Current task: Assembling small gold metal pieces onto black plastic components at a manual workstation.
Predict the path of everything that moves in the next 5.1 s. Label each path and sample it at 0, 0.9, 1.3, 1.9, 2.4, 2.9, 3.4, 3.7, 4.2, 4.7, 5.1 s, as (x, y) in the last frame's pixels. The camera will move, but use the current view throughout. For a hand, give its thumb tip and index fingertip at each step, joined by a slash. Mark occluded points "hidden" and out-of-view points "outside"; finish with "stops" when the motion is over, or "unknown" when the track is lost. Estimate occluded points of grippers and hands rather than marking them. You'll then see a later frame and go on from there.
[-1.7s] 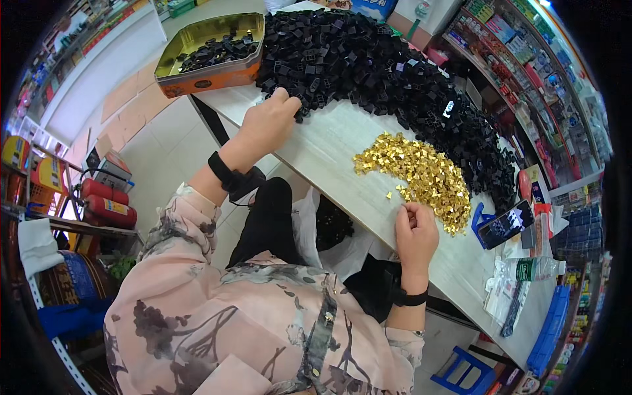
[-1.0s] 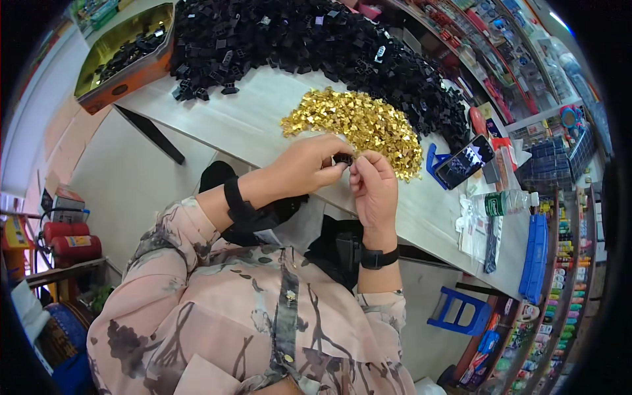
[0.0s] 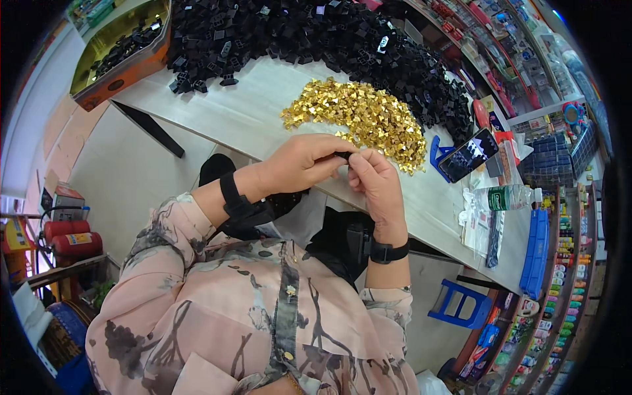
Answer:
black plastic component: (343, 155) (345, 154) (345, 153) (327, 124) (338, 140) (340, 149) (340, 154) (342, 157) (343, 152) (310, 123) (213, 75)
small gold metal piece: (356, 152) (357, 155) (354, 154) (338, 126) hidden hidden hidden hidden hidden hidden hidden
left hand: (340, 164)/(355, 150) (342, 164)/(351, 152) (339, 160)/(349, 147) (335, 133)/(339, 124) (340, 149)/(341, 135) (340, 158)/(347, 148) (341, 165)/(350, 154) (339, 165)/(352, 152) (343, 158)/(351, 149) (307, 114)/(321, 121) (212, 58)/(224, 67)
right hand: (353, 158)/(351, 162) (364, 156)/(361, 160) (358, 157)/(354, 162) (363, 155)/(364, 152) (360, 155)/(369, 154) (361, 155)/(364, 147) (360, 160)/(358, 158) (354, 164)/(353, 165) (352, 161)/(350, 160) (360, 157)/(361, 151) (335, 156)/(339, 147)

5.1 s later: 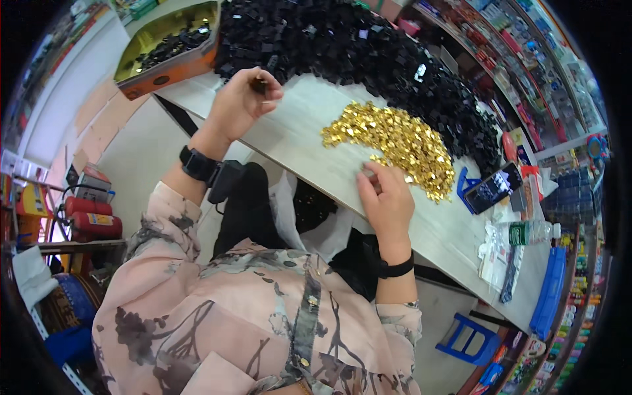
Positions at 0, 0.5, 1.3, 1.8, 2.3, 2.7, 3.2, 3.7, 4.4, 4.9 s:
black plastic component: hidden (275, 97) (362, 164) (361, 171) (361, 167) (361, 170) (354, 145) (349, 146) (358, 158) (357, 166)
small gold metal piece: hidden hidden (375, 168) (374, 170) (372, 172) (371, 173) (362, 158) (353, 144) (360, 156) hidden
left hand: (259, 69)/(270, 80) (273, 100)/(272, 90) (362, 174)/(369, 161) (357, 177)/(370, 168) (358, 175)/(373, 164) (358, 177)/(370, 166) (358, 158)/(363, 148) (359, 156)/(359, 142) (357, 167)/(367, 160) (359, 177)/(367, 167)
right hand: (367, 178)/(371, 169) (370, 176)/(373, 174) (381, 173)/(377, 175) (368, 177)/(367, 180) (375, 176)/(373, 179) (373, 175)/(371, 177) (375, 168)/(373, 167) (373, 174)/(377, 169) (378, 179)/(381, 178) (374, 177)/(374, 168)

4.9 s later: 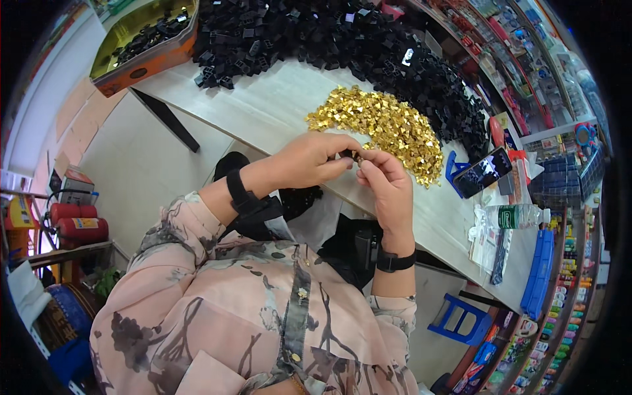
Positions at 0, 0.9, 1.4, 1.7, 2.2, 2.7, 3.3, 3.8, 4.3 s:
black plastic component: (348, 154) (355, 155) (351, 158) (351, 159) (238, 102) hidden hidden hidden hidden
black plastic component: hidden hidden hidden hidden hidden (234, 87) (299, 104) (367, 149) (368, 159)
small gold metal piece: hidden hidden hidden hidden hidden hidden (375, 165) (386, 173) (386, 169)
left hand: (349, 166)/(357, 155) (352, 163)/(364, 150) (349, 167)/(361, 155) (347, 167)/(361, 155) (256, 99)/(259, 99) (233, 95)/(233, 81) (292, 114)/(288, 105) (368, 157)/(374, 148) (370, 167)/(377, 154)
right hand: (365, 165)/(365, 156) (371, 163)/(369, 166) (366, 161)/(364, 164) (364, 162)/(361, 165) (372, 159)/(376, 150) (372, 159)/(377, 152) (381, 167)/(383, 162) (385, 175)/(390, 170) (395, 170)/(394, 166)

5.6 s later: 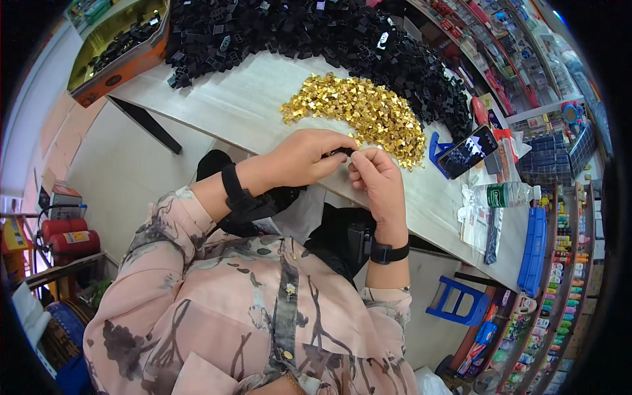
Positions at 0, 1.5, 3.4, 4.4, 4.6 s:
black plastic component: hidden hidden hidden (208, 115) (221, 111)
left hand: (342, 158)/(353, 146) (342, 158)/(349, 145) (190, 87)/(183, 77) (200, 109)/(193, 102) (226, 117)/(219, 106)
right hand: (358, 155)/(355, 159) (367, 151)/(363, 150) (368, 151)/(373, 150) (373, 151)/(374, 143) (374, 151)/(375, 142)

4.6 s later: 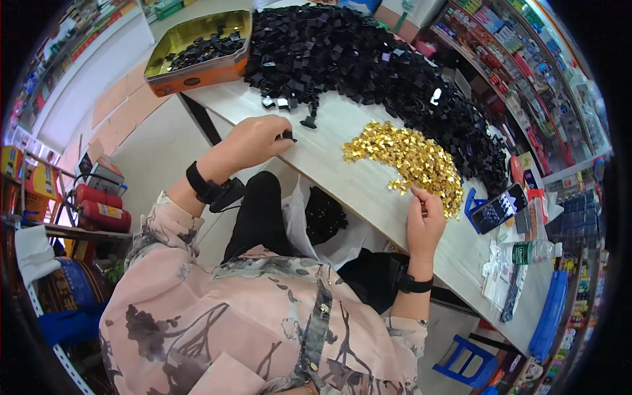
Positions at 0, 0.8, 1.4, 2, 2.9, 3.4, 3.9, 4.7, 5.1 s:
black plastic component: (288, 136) (378, 185) (380, 205) (372, 166) (373, 176) (374, 182) (374, 184) (377, 197) (377, 206)
small gold metal piece: hidden (399, 192) hidden hidden (373, 174) (375, 179) (376, 181) hidden hidden
small gold metal piece: hidden hidden hidden hidden hidden (423, 209) (422, 205) (387, 200) (385, 207)
left hand: (292, 143)/(287, 132) (383, 193)/(386, 182) (378, 211)/(390, 202) (380, 180)/(387, 171) (381, 186)/(387, 178) (379, 190)/(386, 183) (380, 192)/(387, 184) (382, 206)/(391, 196) (376, 211)/(390, 204)
right hand: (416, 198)/(417, 190) (403, 197)/(402, 188) (392, 210)/(391, 214) (404, 194)/(407, 193) (418, 214)/(420, 207) (426, 218)/(426, 211) (424, 211)/(428, 207) (394, 208)/(396, 200) (390, 211)/(391, 213)

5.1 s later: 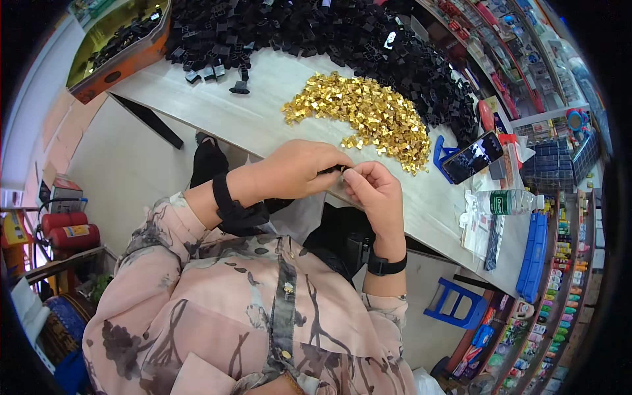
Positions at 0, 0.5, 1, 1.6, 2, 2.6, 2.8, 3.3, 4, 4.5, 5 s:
black plastic component: (240, 88) (240, 88) (240, 88) (322, 136) (338, 143) (339, 151) (340, 155) (326, 128) (332, 132) (333, 138) (336, 146)
small gold metal piece: hidden hidden hidden (351, 144) (353, 144) (345, 139) (342, 138) (335, 134) hidden hidden hidden
small gold metal piece: hidden hidden hidden hidden hidden hidden hidden hidden hidden (387, 177) (358, 151)
left hand: (334, 175)/(349, 165) (310, 216)/(321, 207) (267, 150)/(276, 132) (315, 146)/(313, 129) (337, 151)/(346, 136) (335, 159)/(346, 146) (336, 163)/(348, 150) (335, 142)/(341, 126) (334, 145)/(344, 125) (332, 147)/(339, 134) (336, 155)/(342, 145)
right hand: (350, 172)/(351, 173) (360, 153)/(365, 150) (365, 153)/(368, 153) (359, 149)/(357, 146) (361, 149)/(358, 148) (351, 155)/(349, 161) (350, 159)/(349, 164) (359, 146)/(364, 138) (387, 167)/(389, 163) (396, 175)/(398, 172) (365, 158)/(366, 153)

